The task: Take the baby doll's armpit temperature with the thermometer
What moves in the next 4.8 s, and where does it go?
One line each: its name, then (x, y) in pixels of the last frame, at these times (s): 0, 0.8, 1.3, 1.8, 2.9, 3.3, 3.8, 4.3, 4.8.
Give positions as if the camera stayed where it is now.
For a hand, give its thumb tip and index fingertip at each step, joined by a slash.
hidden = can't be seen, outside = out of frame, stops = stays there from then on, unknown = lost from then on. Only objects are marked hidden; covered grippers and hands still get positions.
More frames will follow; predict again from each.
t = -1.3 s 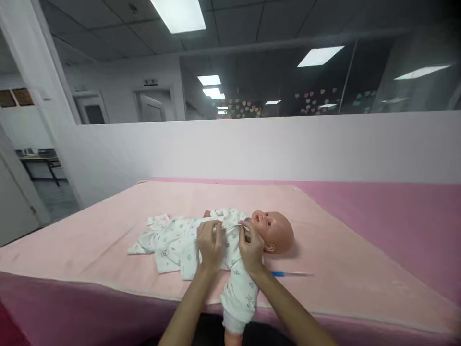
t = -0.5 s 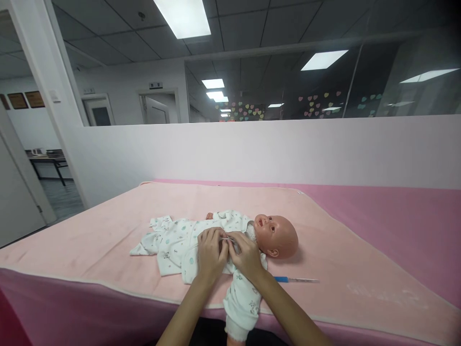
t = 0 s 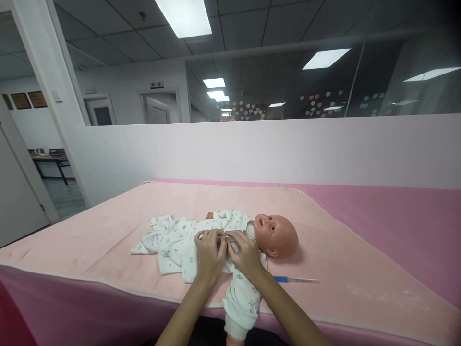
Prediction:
left hand: (223, 238)/(226, 239) (222, 238)/(227, 240) (223, 240)/(227, 241) (223, 239)/(225, 242) (204, 241)/(208, 241) (207, 245)/(212, 239) (208, 245)/(211, 243) (208, 242)/(211, 241) (204, 242)/(207, 241)

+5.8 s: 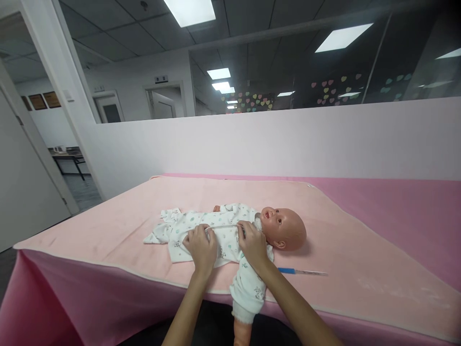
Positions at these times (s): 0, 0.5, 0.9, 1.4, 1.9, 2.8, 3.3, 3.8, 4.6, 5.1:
glass thermometer with blue end: (302, 272) (302, 272) (300, 271) (304, 264) (267, 220) hidden hidden hidden hidden hidden
left hand: (208, 230)/(212, 231) (204, 218)/(210, 208) (241, 218)/(243, 222) (242, 228)/(244, 226) (229, 197)/(230, 197) (230, 201)/(229, 202) (216, 223)/(220, 224) (233, 204)/(230, 211) (233, 204)/(228, 214) (233, 204)/(227, 214)
right hand: (242, 226)/(237, 226) (250, 224)/(243, 219) (324, 270)/(316, 267) (333, 269)/(323, 272) (284, 219)/(279, 217) (251, 203)/(249, 207) (272, 211)/(268, 214) (288, 204)/(279, 208) (291, 205)/(286, 205) (292, 205)/(285, 210)

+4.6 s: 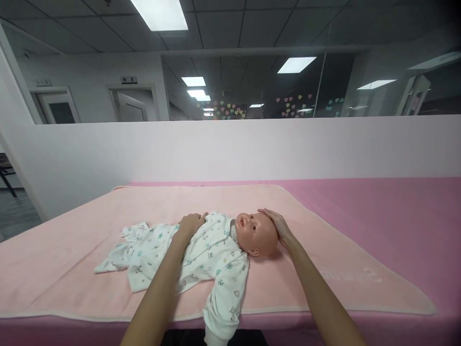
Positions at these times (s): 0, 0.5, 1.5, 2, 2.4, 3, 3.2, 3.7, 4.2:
right hand: (263, 211)/(259, 210) (264, 210)/(258, 216) (264, 215)/(262, 220) (265, 214)/(261, 217) (264, 217)/(261, 222) (264, 213)/(259, 219) (265, 212)/(260, 217) unknown

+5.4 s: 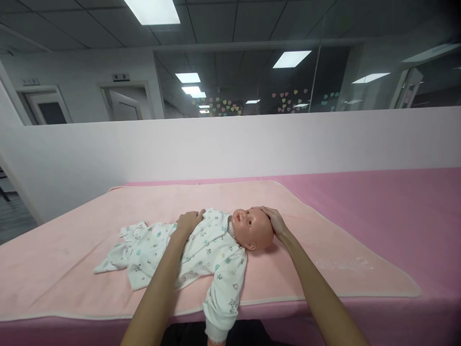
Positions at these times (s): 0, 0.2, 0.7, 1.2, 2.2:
right hand: (261, 207)/(252, 210) (261, 206)/(254, 209) (260, 207)/(253, 210) (264, 208)/(258, 212) (273, 205)/(265, 208)

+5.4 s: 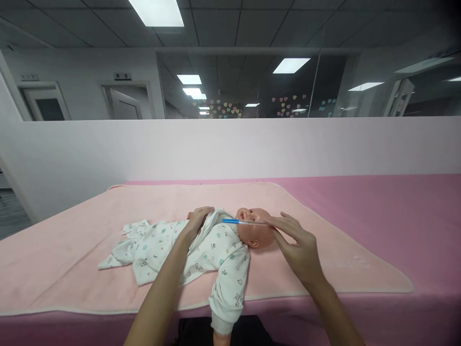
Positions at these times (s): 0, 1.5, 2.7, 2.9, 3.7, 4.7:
glass thermometer with blue end: (245, 222) (283, 264) stops
right hand: (273, 230)/(265, 224) (228, 227)/(222, 224) (227, 227)/(222, 222) (227, 227)/(223, 225) (224, 227)/(217, 225) (209, 231)/(205, 234)

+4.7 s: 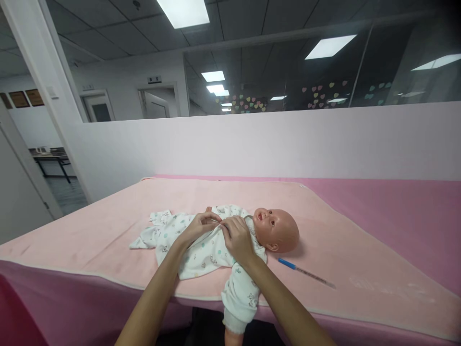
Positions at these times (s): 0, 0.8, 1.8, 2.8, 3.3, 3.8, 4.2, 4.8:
left hand: (220, 225)/(222, 221) (222, 233)/(222, 224) (218, 233)/(220, 229) (201, 240)/(206, 235) (199, 241)/(204, 237) (199, 237)/(205, 237) (192, 231)/(193, 237) (202, 237)/(198, 240)
right hand: (224, 226)/(220, 228) (226, 228)/(220, 228) (229, 226)/(223, 227) (208, 234)/(207, 237) (209, 232)/(209, 236) (210, 231)/(209, 236) stops

